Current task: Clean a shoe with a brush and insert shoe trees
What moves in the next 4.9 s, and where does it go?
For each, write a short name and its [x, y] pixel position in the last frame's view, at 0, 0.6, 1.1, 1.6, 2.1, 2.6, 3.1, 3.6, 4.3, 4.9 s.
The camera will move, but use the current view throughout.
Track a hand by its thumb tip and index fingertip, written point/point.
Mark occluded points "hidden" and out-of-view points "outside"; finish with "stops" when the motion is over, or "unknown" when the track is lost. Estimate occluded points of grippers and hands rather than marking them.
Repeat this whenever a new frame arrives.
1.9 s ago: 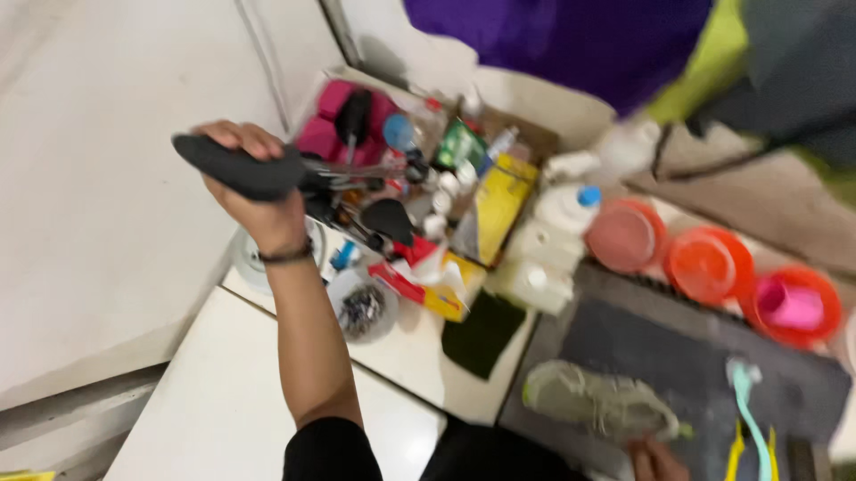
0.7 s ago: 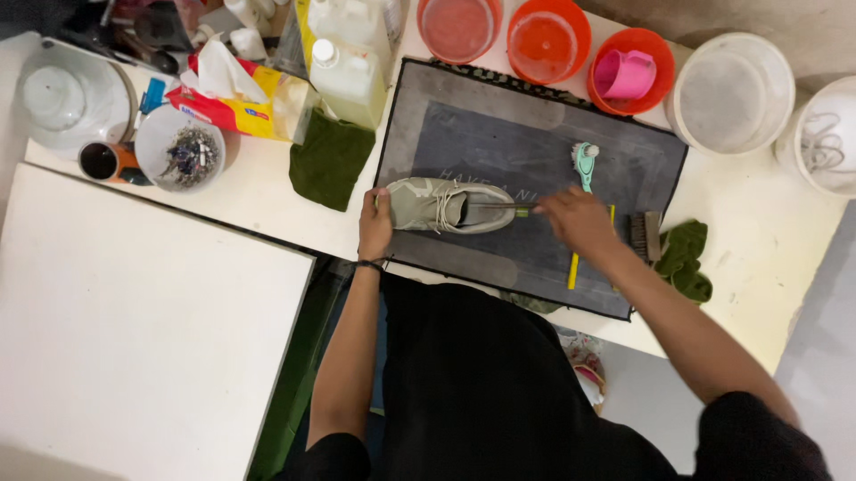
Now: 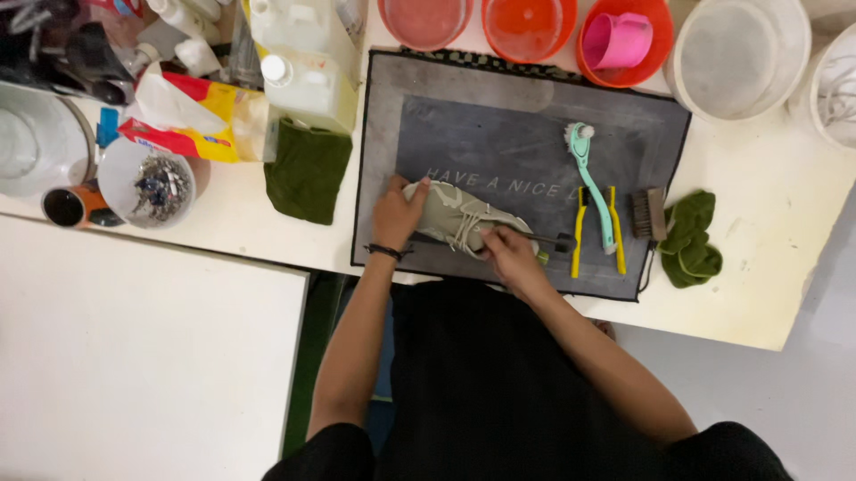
grey-green sneaker: [465, 220] [462, 220] [466, 218] [472, 195] [495, 201] [467, 155] [451, 166] [487, 176] [484, 201] [502, 206]
black shoe tree with metal spring: [539, 239] [538, 244] [529, 229] [505, 229] [492, 239] [386, 188] [409, 193] [437, 193] [451, 204] hidden
left hand: [432, 189]/[415, 198] [419, 181]/[414, 196] [416, 184]/[412, 197] [466, 124]/[446, 141] [548, 141]/[529, 143] [407, 238]/[385, 195] [410, 199]/[415, 178] [405, 198]/[417, 184] [458, 235]/[451, 204] [471, 217]/[466, 227]
right hand: [485, 232]/[481, 242] [482, 240]/[474, 246] [483, 235]/[482, 235] [519, 262]/[541, 224] [486, 291]/[466, 282] [388, 190]/[387, 190] [424, 195]/[437, 200] [451, 206]/[458, 209] [520, 239]/[537, 187] [526, 211]/[538, 180]

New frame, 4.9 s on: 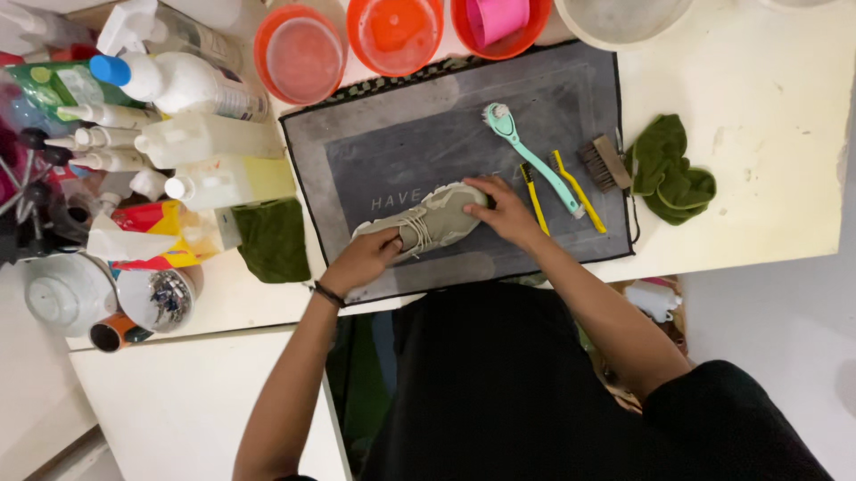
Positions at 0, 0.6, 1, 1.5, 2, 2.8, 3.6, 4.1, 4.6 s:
grey-green sneaker: [425, 224] [433, 241] [434, 244] [431, 243] [433, 250] [425, 253] [405, 235] stops
black shoe tree with metal spring: hidden hidden hidden hidden hidden [401, 285] [368, 246] [360, 251] [360, 251]
left hand: [402, 244]/[407, 252] [440, 287]/[450, 262] [435, 292]/[439, 273] [445, 269]/[445, 248] [452, 290]/[441, 257] [342, 293]/[348, 278] [361, 250]/[364, 224] [127, 278]/[81, 217] [136, 251]/[90, 216]
right hand: [460, 215]/[460, 182] [467, 205]/[460, 182] [471, 204]/[461, 182] [459, 216]/[457, 188] [457, 217]/[455, 190] [459, 218]/[452, 196] [456, 224]/[460, 202] [492, 216]/[496, 198] [473, 238]/[469, 216]

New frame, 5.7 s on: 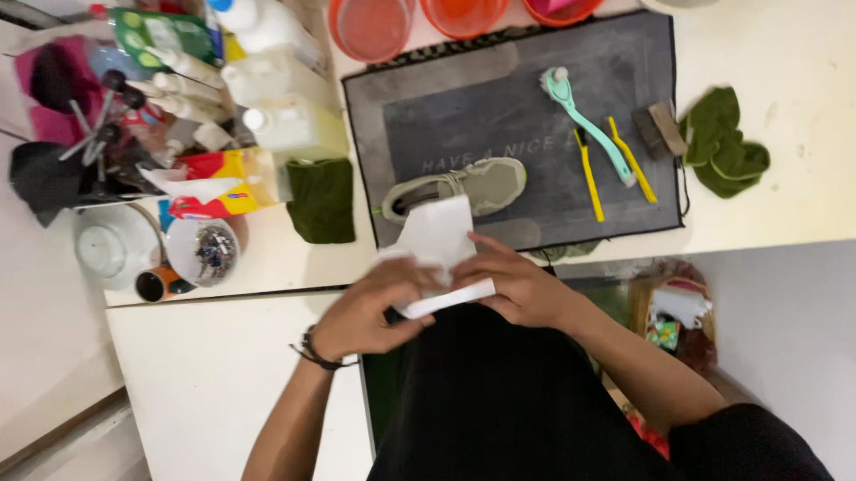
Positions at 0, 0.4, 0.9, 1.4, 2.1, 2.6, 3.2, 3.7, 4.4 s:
white tissue sheet: [436, 254] [485, 265] [475, 181] [482, 174] [470, 185] [467, 188] [469, 188] [463, 189] [458, 183]
wooden shoe brush: [659, 131] [659, 131] [659, 131] [659, 131] [659, 131] [659, 131] [658, 130] outside outside
left hand: [442, 326]/[426, 316] [448, 284]/[437, 278] [452, 165]/[430, 142] [475, 222]/[473, 172] [447, 232]/[450, 173] [439, 236]/[442, 181] [442, 243]/[431, 191] stops
right hand: [470, 299]/[451, 302] [523, 263]/[519, 265] [499, 159]/[512, 163] [498, 159]/[509, 124] [474, 221]/[474, 160] [475, 223]/[474, 162] [651, 146]/[667, 124] [508, 22]/outside outside

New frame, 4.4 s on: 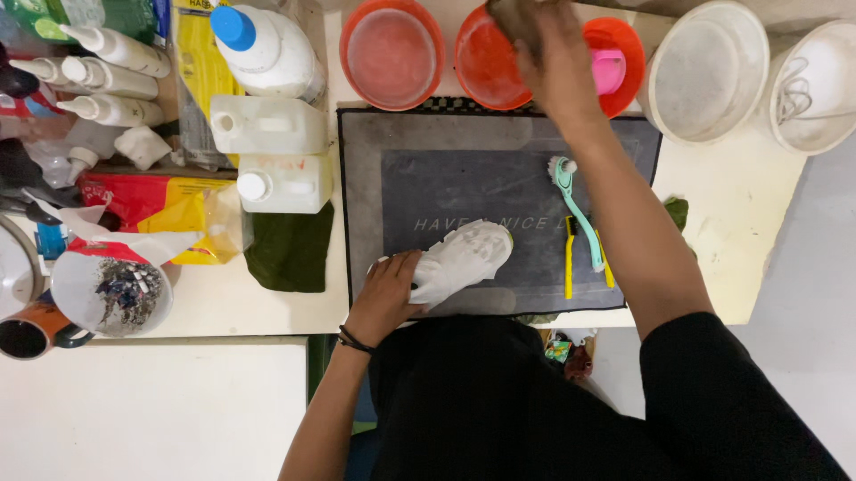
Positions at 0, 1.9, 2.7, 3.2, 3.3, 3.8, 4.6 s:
grey-green sneaker: [448, 265] [454, 291] [474, 270] [492, 277] [499, 284] [498, 291] [492, 268]
black shoe tree with metal spring: hidden [364, 278] [378, 252] [387, 234] [392, 226] hidden hidden
white tissue sheet: [459, 262] [463, 290] [486, 269] [499, 277] [508, 285] [506, 293] [496, 267]
wooden shoe brush: [514, 20] [556, 221] [564, 268] [564, 284] [560, 279] [543, 282] [504, 276]
left hand: [425, 317]/[421, 261] [421, 367]/[424, 361] [438, 266]/[433, 271] [439, 280]/[439, 264] [449, 281]/[437, 262] [465, 274]/[450, 252] [451, 280]/[440, 225]
right hand: [524, 53]/[530, 9] [558, 227]/[576, 214] [563, 279]/[592, 259] [562, 295]/[594, 273] [556, 293]/[590, 274] [543, 291]/[572, 270] [493, 297]/[520, 274]

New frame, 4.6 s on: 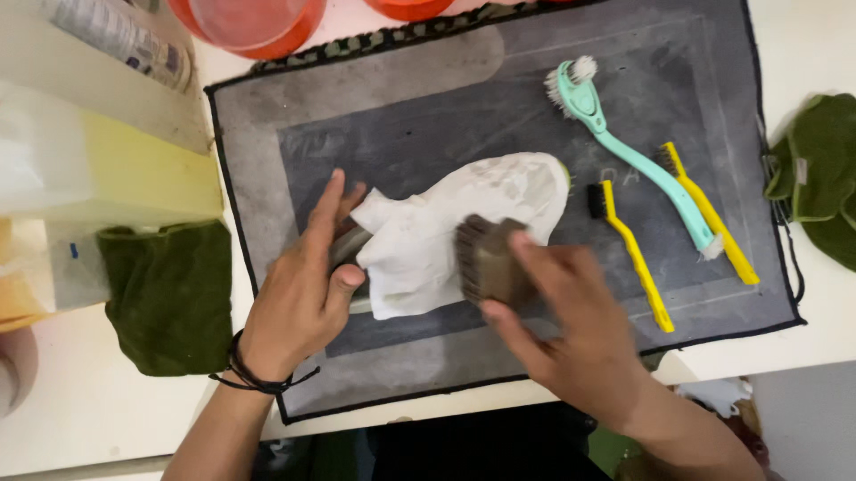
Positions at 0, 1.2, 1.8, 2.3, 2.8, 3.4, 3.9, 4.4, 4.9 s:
grey-green sneaker: [441, 234] [454, 229] [468, 224] [437, 219] [445, 228] [450, 225] stops
white tissue sheet: [448, 230] [464, 227] [462, 223] [447, 217] [455, 228] [459, 225] [462, 223] [466, 225] [474, 222]
wooden shoe brush: [491, 261] [555, 234] [586, 204] [501, 204] [536, 140] [538, 146] [569, 215] [455, 322] [452, 286]
left hand: [362, 280]/[337, 183] [374, 277]/[342, 182] [388, 313]/[324, 187] [448, 283]/[412, 188] [424, 283]/[401, 204] [425, 281]/[400, 207] [425, 280]/[400, 207] [409, 273]/[401, 202] [394, 238]/[408, 213]
right hand: [489, 314]/[520, 246] [565, 253]/[605, 208] [582, 226]/[614, 159] [502, 222]/[501, 147] [539, 144]/[533, 93] [537, 172]/[529, 139] [575, 230]/[625, 175] [433, 348]/[469, 327] [445, 325]/[493, 289]

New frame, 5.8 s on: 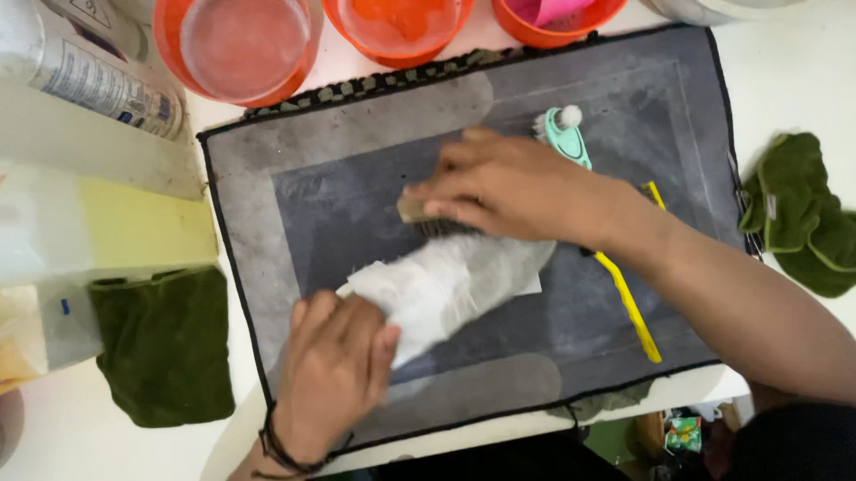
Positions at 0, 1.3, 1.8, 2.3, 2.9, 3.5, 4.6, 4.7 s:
grey-green sneaker: [435, 287] [461, 267] [460, 247] [462, 251] [434, 265] [472, 247] [433, 345] [434, 343]
white tissue sheet: [448, 285] [482, 263] [480, 242] [482, 245] [427, 261] [495, 239] [468, 355] [471, 351]
wooden shoe brush: [435, 214] outside hidden hidden [472, 230] [466, 274] [430, 287] [465, 273]
left hand: [395, 339]/[377, 349] [428, 298]/[393, 301] [420, 290]/[387, 265] [434, 275]/[431, 251] [420, 272]/[424, 258] [407, 269]/[420, 248] [434, 428]/[436, 414] [432, 427]/[434, 418]
right hand: [436, 219]/[410, 196] outside unknown

